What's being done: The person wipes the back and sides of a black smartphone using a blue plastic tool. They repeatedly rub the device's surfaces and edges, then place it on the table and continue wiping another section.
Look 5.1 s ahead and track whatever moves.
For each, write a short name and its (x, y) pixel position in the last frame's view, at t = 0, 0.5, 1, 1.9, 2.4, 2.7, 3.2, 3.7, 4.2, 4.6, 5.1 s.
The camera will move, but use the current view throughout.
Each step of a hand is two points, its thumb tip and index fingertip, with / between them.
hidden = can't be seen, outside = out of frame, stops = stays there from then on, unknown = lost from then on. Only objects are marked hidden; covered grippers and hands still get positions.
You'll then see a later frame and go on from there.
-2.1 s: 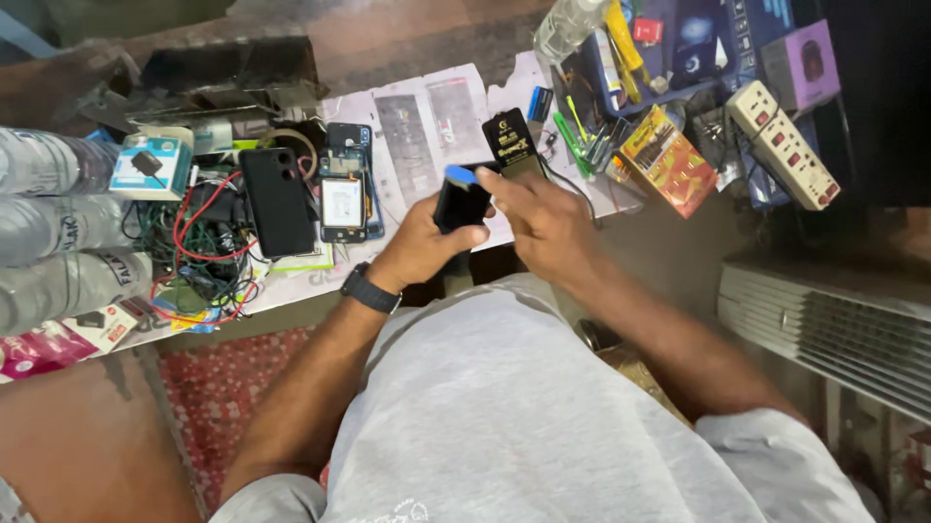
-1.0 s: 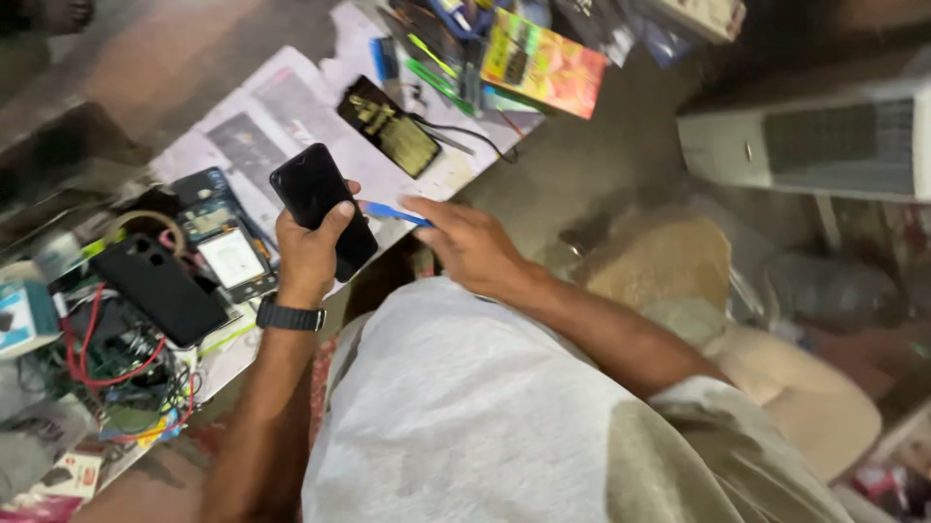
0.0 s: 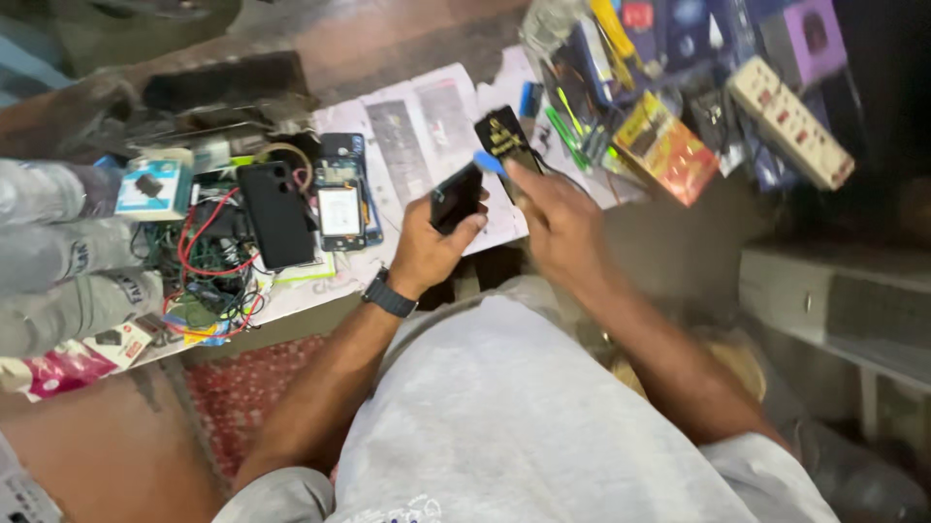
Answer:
black smartphone: (457, 199) (438, 204) (433, 198) (454, 202) (453, 202) (447, 201) (445, 197) (445, 213) (445, 221) (447, 210) (439, 199)
blue plastic cleaning tool: (492, 164) (458, 168) (435, 200) (459, 215) (457, 215) (452, 207) (456, 190) (440, 180) (444, 195) (422, 265) (423, 262)
left hand: (482, 217)/(483, 194) (464, 215)/(449, 166) (458, 213)/(441, 165) (466, 217)/(453, 167) (465, 216)/(454, 167) (459, 206)/(449, 167) (458, 194)/(449, 156) (386, 153)/(480, 168) (383, 148)/(486, 190) (385, 139)/(490, 171) (418, 133)/(473, 161)
right hand: (516, 202)/(501, 167) (488, 201)/(462, 168) (498, 207)/(462, 179) (527, 251)/(475, 210) (520, 246)/(474, 206) (508, 228)/(469, 202) (505, 214)/(471, 189) (505, 203)/(455, 173) (473, 227)/(507, 223) (472, 253)/(432, 247) (468, 283)/(430, 265)

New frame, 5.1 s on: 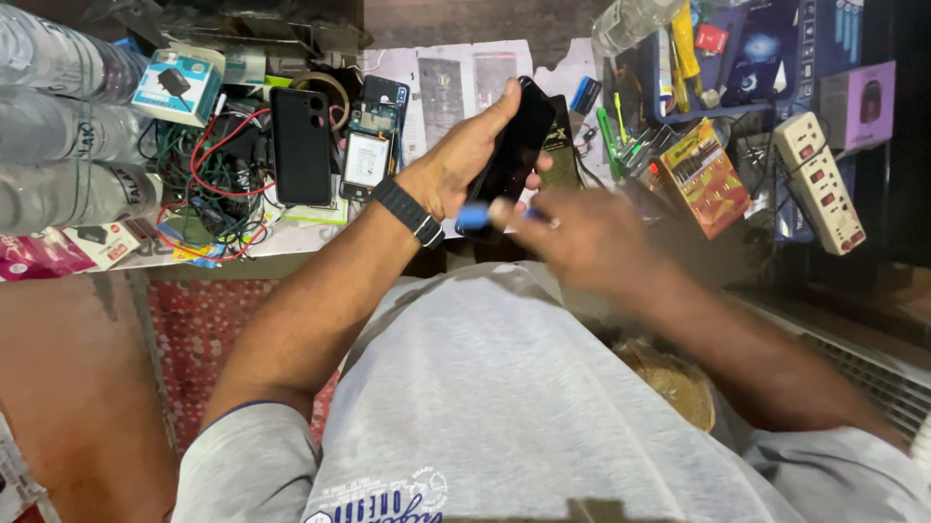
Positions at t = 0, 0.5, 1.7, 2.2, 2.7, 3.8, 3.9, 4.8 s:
black smartphone: (508, 157) (516, 160) (516, 166) (512, 169) (507, 162) (516, 167) (514, 172) (485, 179)
blue plastic cleaning tool: (483, 216) (492, 198) (506, 175) (527, 126) (515, 129) (540, 112) (570, 114) (544, 157)
left hand: (511, 79)/(552, 127) (516, 80)/(552, 129) (482, 75)/(562, 141) (524, 153)/(555, 151) (535, 184)/(547, 163) (536, 193)/(553, 166) (533, 188)/(554, 143) (507, 148)/(521, 129)
right hand: (522, 250)/(491, 221) (533, 233)/(493, 200) (558, 172)/(522, 158) (601, 166)/(562, 115) (582, 169)/(558, 128) (584, 157)/(574, 119) (590, 148)/(587, 109) (598, 194)/(561, 159)

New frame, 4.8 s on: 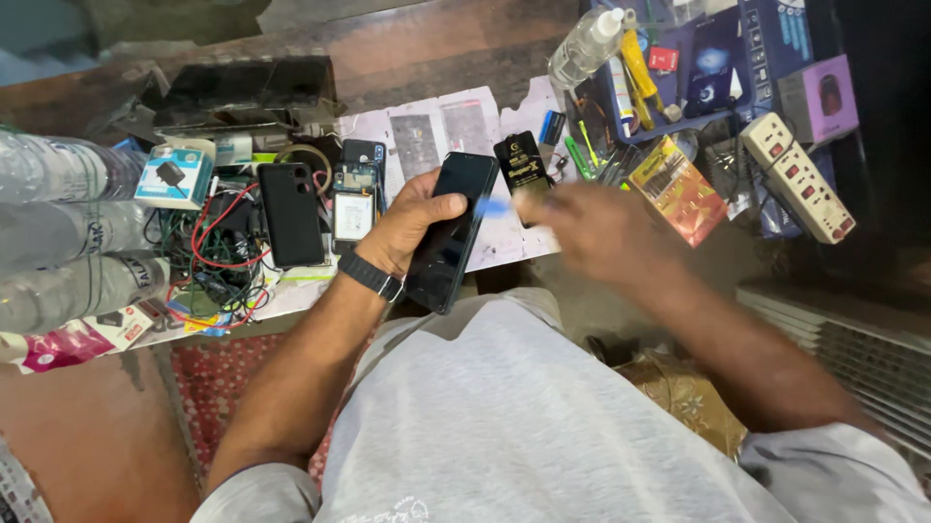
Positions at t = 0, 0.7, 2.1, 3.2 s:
black smartphone: (451, 232) (457, 237) (448, 170) (430, 208)
blue plastic cleaning tool: (496, 208) (504, 214) (473, 243) (509, 190)
left hand: (465, 202)/(479, 182) (474, 213)/(489, 188) (426, 127)/(458, 127) (435, 193)/(421, 184)
right hand: (553, 233)/(510, 209) (559, 237)/(512, 215) (536, 265)/(510, 233) (520, 216)/(520, 199)

